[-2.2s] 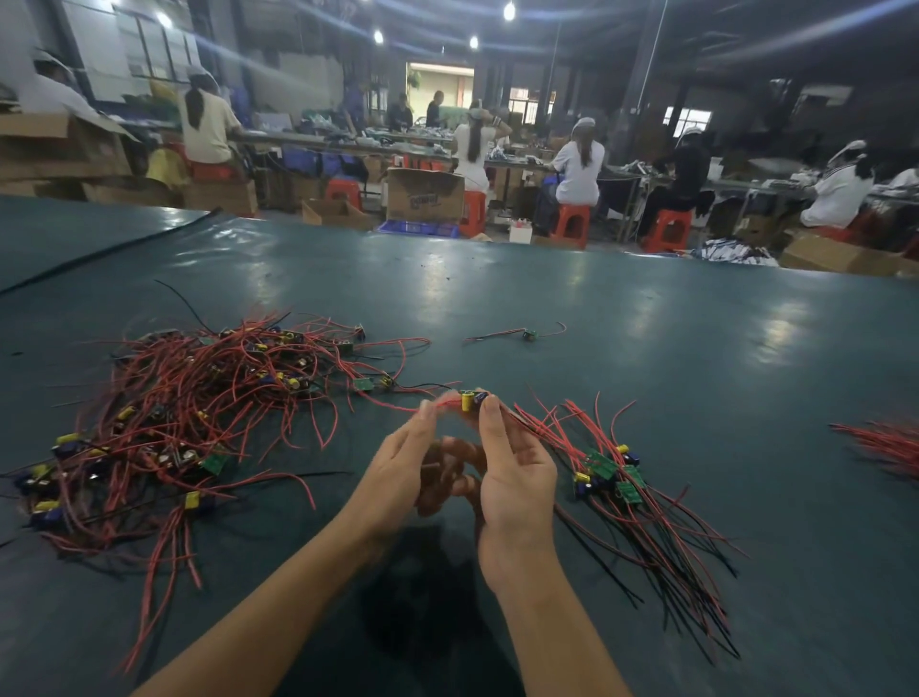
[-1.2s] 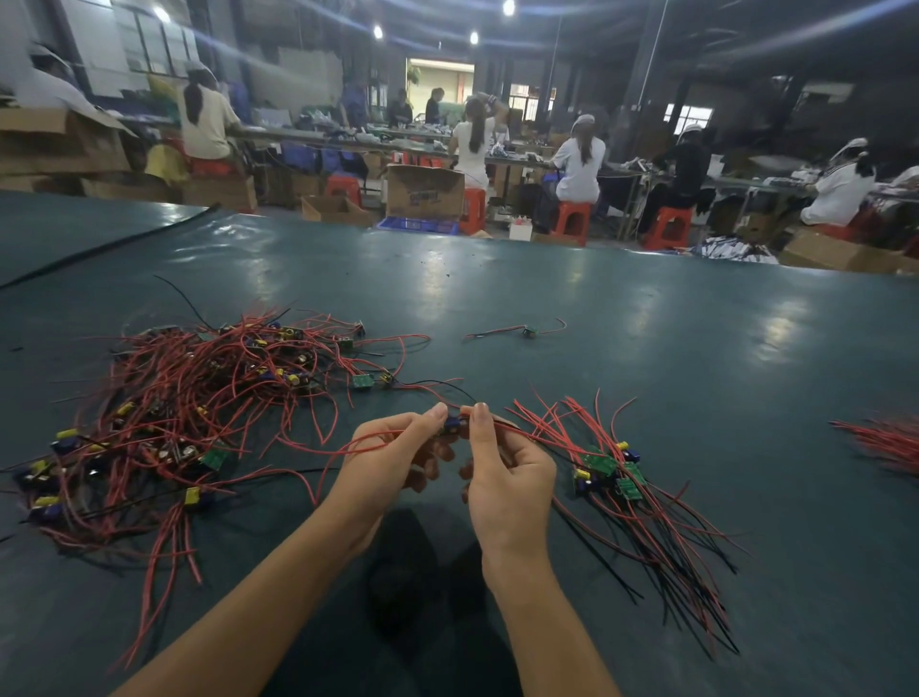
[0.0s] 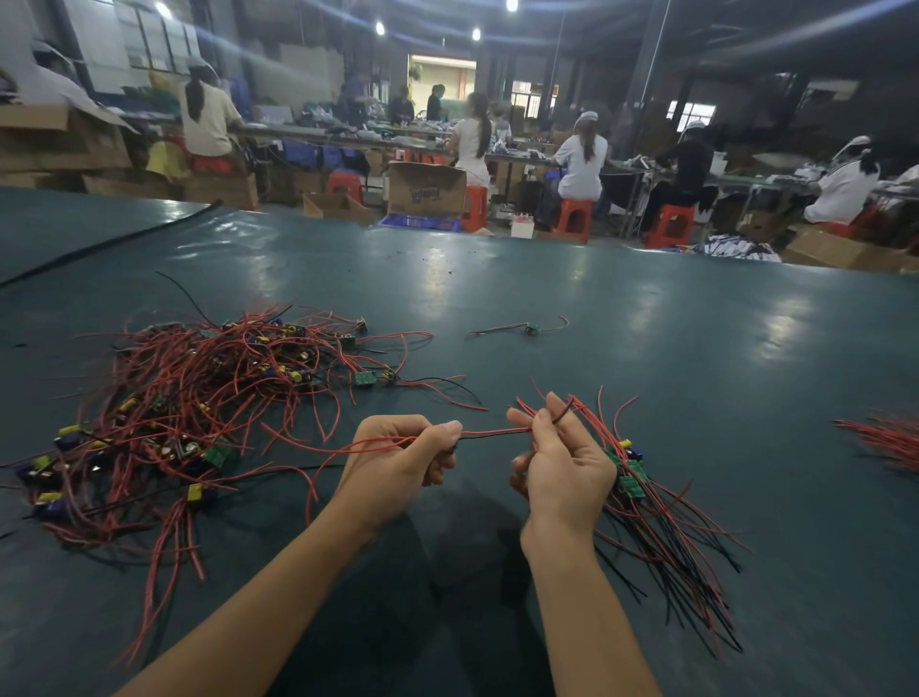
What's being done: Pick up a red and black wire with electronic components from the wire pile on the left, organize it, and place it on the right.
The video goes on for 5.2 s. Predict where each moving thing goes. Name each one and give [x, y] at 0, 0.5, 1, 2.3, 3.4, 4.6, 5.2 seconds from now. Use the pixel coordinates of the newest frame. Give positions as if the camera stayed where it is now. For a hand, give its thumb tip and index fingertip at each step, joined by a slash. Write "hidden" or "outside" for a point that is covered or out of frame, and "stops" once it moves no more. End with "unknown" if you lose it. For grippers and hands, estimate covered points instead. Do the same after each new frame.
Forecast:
red and black wire with small circuit board: [448, 434] [437, 431] [450, 430] [438, 410] [363, 373] [490, 427] [456, 438]
left hand: [458, 422]/[457, 460] [451, 414]/[447, 458] [457, 409]/[468, 450] [434, 390]/[450, 421] [360, 357]/[378, 366] [450, 428]/[478, 431] [480, 434]/[457, 468]
right hand: [537, 410]/[536, 393] [542, 410]/[534, 396] [456, 406]/[432, 434] [552, 412]/[548, 400] [474, 426]/[479, 399] [493, 406]/[477, 416] [475, 420]/[454, 432]

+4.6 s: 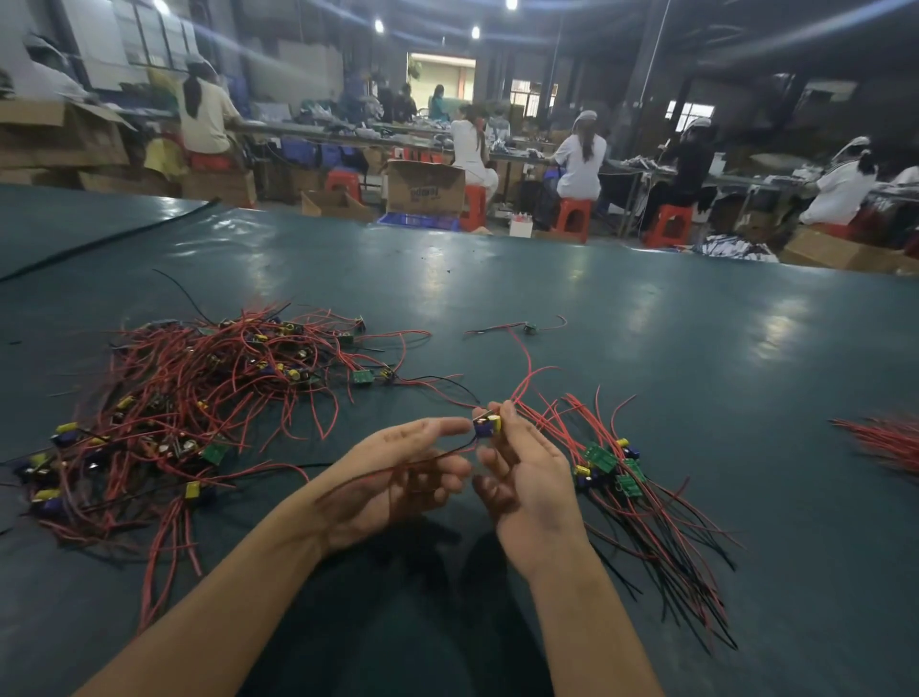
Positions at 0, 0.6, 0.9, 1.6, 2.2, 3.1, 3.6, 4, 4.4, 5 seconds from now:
red and black wire with small circuit board: [488, 425] [454, 436] [448, 436] [447, 437] [425, 426] [439, 420] [442, 422] [437, 424] [450, 428] [440, 429]
left hand: [448, 426]/[476, 429] [478, 432]/[455, 466] [473, 429]/[463, 471] [456, 421]/[454, 464] [428, 405]/[420, 455] [447, 396]/[465, 434] [446, 403]/[459, 434] [443, 406]/[447, 441] [451, 408]/[447, 464] [441, 408]/[428, 463]
right hand: [491, 404]/[475, 414] [472, 419]/[452, 430] [473, 422]/[449, 430] [533, 411]/[519, 416] [542, 402]/[541, 404] [441, 410]/[425, 422] [439, 417]/[436, 417] [440, 414]/[439, 424] [484, 402]/[485, 423] [545, 395]/[540, 407]

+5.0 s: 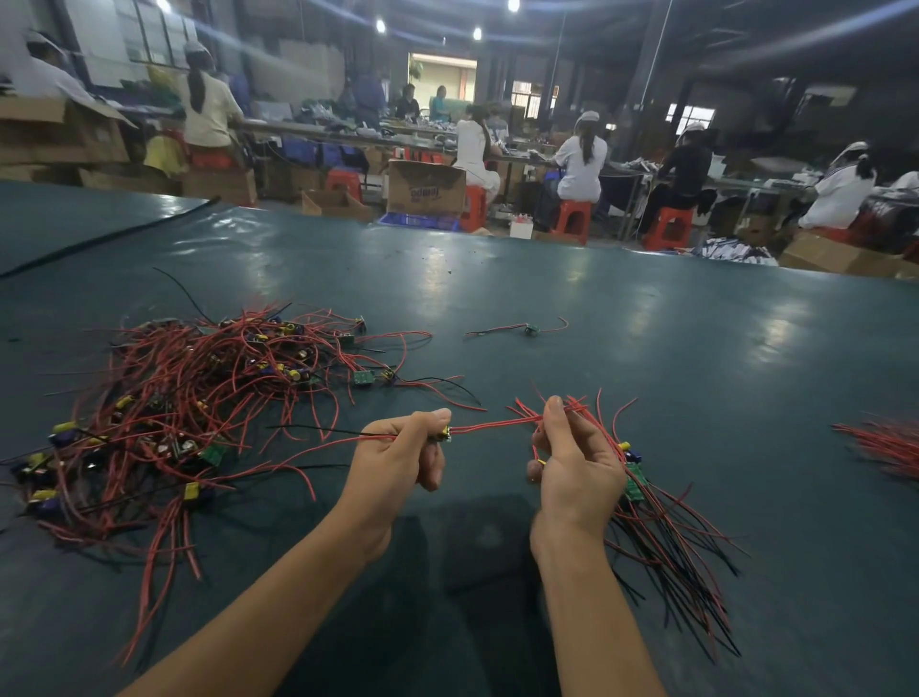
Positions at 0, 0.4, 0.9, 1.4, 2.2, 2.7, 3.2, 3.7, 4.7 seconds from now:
red and black wire with small circuit board: [442, 433] [429, 427] [420, 409] [453, 443] [560, 465] stops
red and black wire with small circuit board: [365, 378] [365, 378] [365, 378] [365, 378] [365, 378] [372, 386] [378, 393] [441, 435] [459, 434]
left hand: [444, 411]/[430, 467] [433, 411]/[413, 456] [439, 395]/[438, 445] [473, 458]/[445, 450] [406, 423]/[398, 424] [419, 384]/[404, 361] [395, 399]/[377, 365] [449, 432]/[447, 415] [435, 417]/[454, 458]
right hand: [548, 398]/[543, 411] [549, 403]/[549, 396] [519, 396]/[490, 412] [453, 420]/[450, 436] [523, 445]/[548, 410] [463, 446]/[470, 408] [461, 451]/[465, 413] [469, 412]/[446, 430] [478, 422]/[468, 427]

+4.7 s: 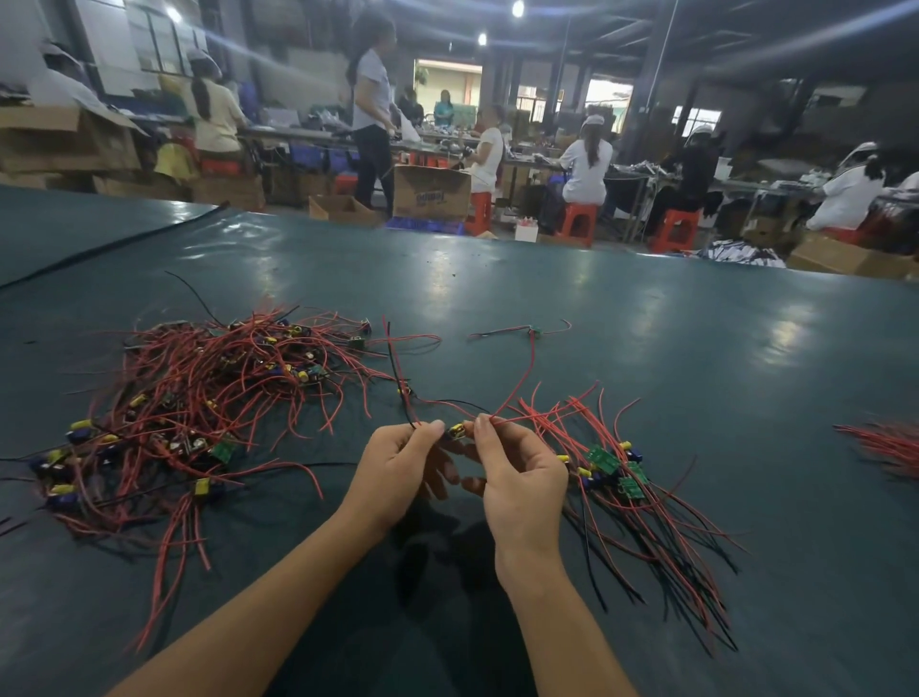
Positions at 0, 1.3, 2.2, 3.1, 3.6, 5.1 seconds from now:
red and black wire with small circuit board: [459, 430] [464, 433] [463, 439] [464, 433] [432, 416] [459, 440]
left hand: [438, 415]/[455, 455] [463, 412]/[465, 459] [467, 418]/[473, 465] [467, 415]/[467, 446] [434, 396]/[443, 432] [482, 461]/[470, 474]
right hand: [480, 419]/[469, 424] [479, 414]/[473, 425] [560, 419]/[548, 410] [507, 410]/[485, 413] [565, 407]/[540, 411] [458, 432]/[462, 438]

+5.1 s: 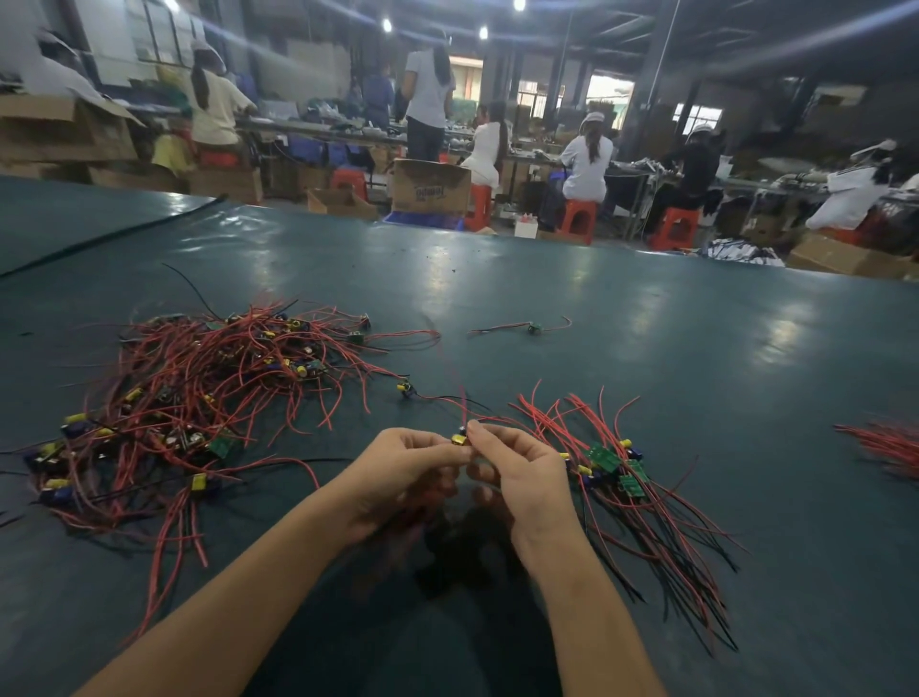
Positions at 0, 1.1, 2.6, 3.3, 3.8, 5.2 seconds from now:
red and black wire with small circuit board: [461, 437] [463, 427] [404, 396] [474, 432] [454, 427] [466, 432]
left hand: [483, 459]/[471, 471] [468, 423]/[479, 427] [410, 375]/[424, 396] [478, 426]/[479, 440] [456, 411]/[466, 432] [466, 416]/[479, 437]
right hand: [459, 429]/[463, 435] [471, 421]/[467, 430] [572, 409]/[563, 407] [484, 407]/[464, 428] [517, 405]/[497, 408] [565, 404]/[551, 411]

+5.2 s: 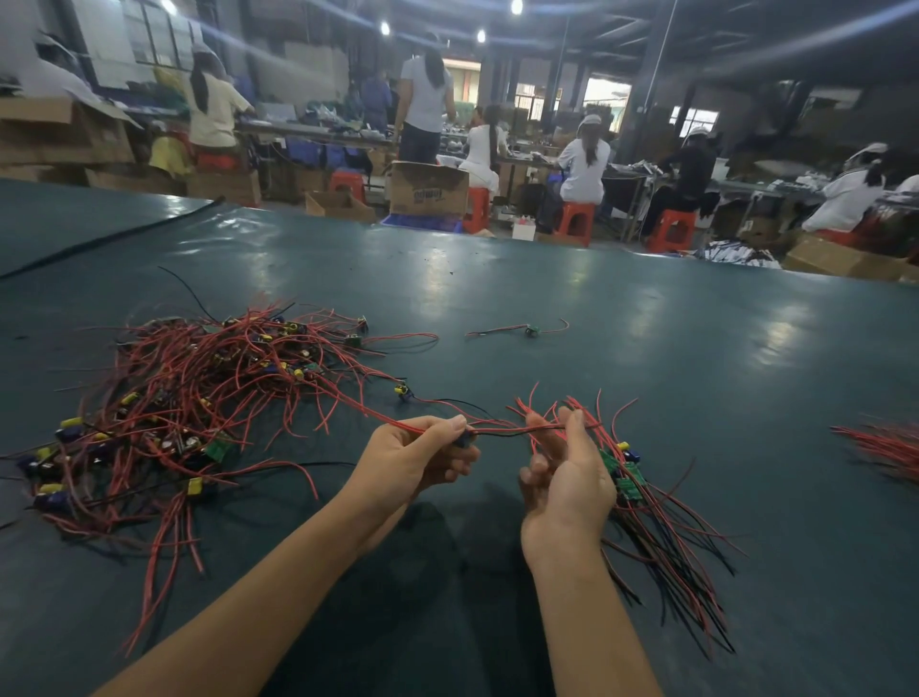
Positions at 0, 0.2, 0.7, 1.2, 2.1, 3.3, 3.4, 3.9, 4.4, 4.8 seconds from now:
red and black wire with small circuit board: [464, 435] [463, 430] [457, 434] [509, 424] hidden [561, 454] stops
red and black wire with small circuit board: [404, 391] [404, 391] [404, 391] [404, 391] [397, 386] [471, 421] [477, 419] [454, 414] [454, 419] [452, 425]
left hand: [464, 419]/[476, 440] [463, 420]/[476, 434] [433, 399]/[473, 425] [410, 386]/[453, 419] [405, 427]/[407, 380] [453, 440]/[451, 430] [463, 433]/[447, 449] [431, 404]/[456, 407] [446, 406]/[456, 403] [454, 405]/[465, 448]
right hand: [563, 408]/[549, 414] [479, 410]/[468, 428] [485, 410]/[468, 425] [522, 417]/[500, 437] [517, 419]/[504, 420] [483, 406]/[466, 414] [489, 406]/[473, 408] [477, 408]/[454, 416] [468, 411]/[455, 422] [458, 421]/[446, 433]

